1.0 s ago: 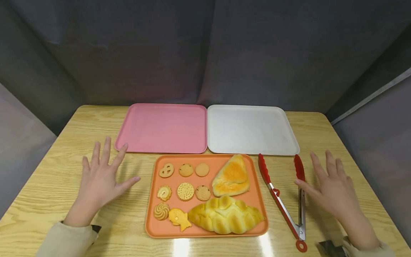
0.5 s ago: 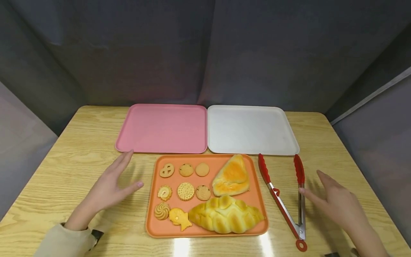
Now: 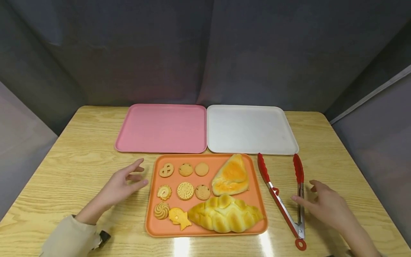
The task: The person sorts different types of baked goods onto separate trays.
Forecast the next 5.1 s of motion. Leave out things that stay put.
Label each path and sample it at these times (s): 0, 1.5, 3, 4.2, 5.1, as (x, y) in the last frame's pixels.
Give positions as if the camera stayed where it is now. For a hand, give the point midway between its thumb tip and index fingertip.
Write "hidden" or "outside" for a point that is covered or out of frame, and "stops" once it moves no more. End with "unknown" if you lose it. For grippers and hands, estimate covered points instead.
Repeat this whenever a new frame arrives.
red-tipped metal tongs: (286, 199) (294, 199) (301, 194) (305, 187) (285, 198)
left hand: (153, 167) (162, 176) stops
right hand: (305, 188) (301, 195) (308, 192) (310, 188) (292, 199)

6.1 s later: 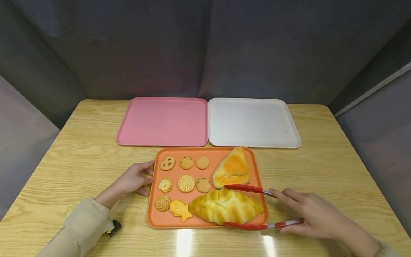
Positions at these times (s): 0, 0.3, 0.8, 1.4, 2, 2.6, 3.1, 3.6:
red-tipped metal tongs: (270, 209) (269, 208) (265, 207) (268, 203) (268, 193) (264, 176) (260, 160) (251, 145)
long ridged croissant bread: (226, 207) (226, 207) (227, 206) (228, 199) (226, 188) (224, 170) (220, 156) (215, 141)
right hand: (278, 209) (276, 208) (271, 207) (274, 204) (276, 195) (272, 178) (266, 164) (259, 149)

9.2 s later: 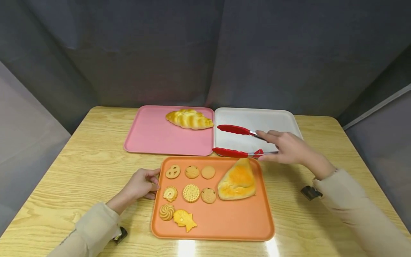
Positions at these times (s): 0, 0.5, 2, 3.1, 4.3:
red-tipped metal tongs: (252, 145) (263, 157) (276, 181) (281, 183) (279, 183)
right hand: (262, 147) (273, 159) (285, 182) (289, 183) (286, 185)

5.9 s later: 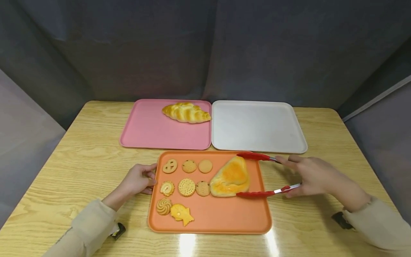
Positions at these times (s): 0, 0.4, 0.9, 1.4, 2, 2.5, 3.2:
red-tipped metal tongs: (275, 176) (277, 177) (280, 177) (280, 173) (270, 164) (260, 154) (249, 141)
triangular golden bread: (232, 178) (231, 177) (232, 172) (231, 167) (223, 158) (214, 147) (205, 134)
right hand: (283, 176) (284, 178) (288, 178) (288, 175) (280, 166) (269, 156) (259, 143)

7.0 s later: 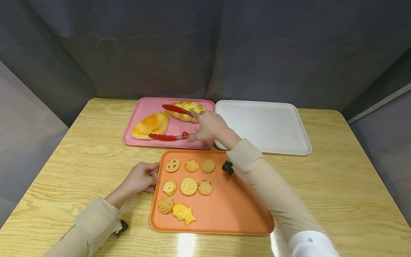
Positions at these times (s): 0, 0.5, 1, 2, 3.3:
red-tipped metal tongs: (185, 126) (193, 129) (204, 132) (227, 147) (245, 167)
right hand: (195, 126) (204, 128) (215, 133) (239, 148) (255, 168)

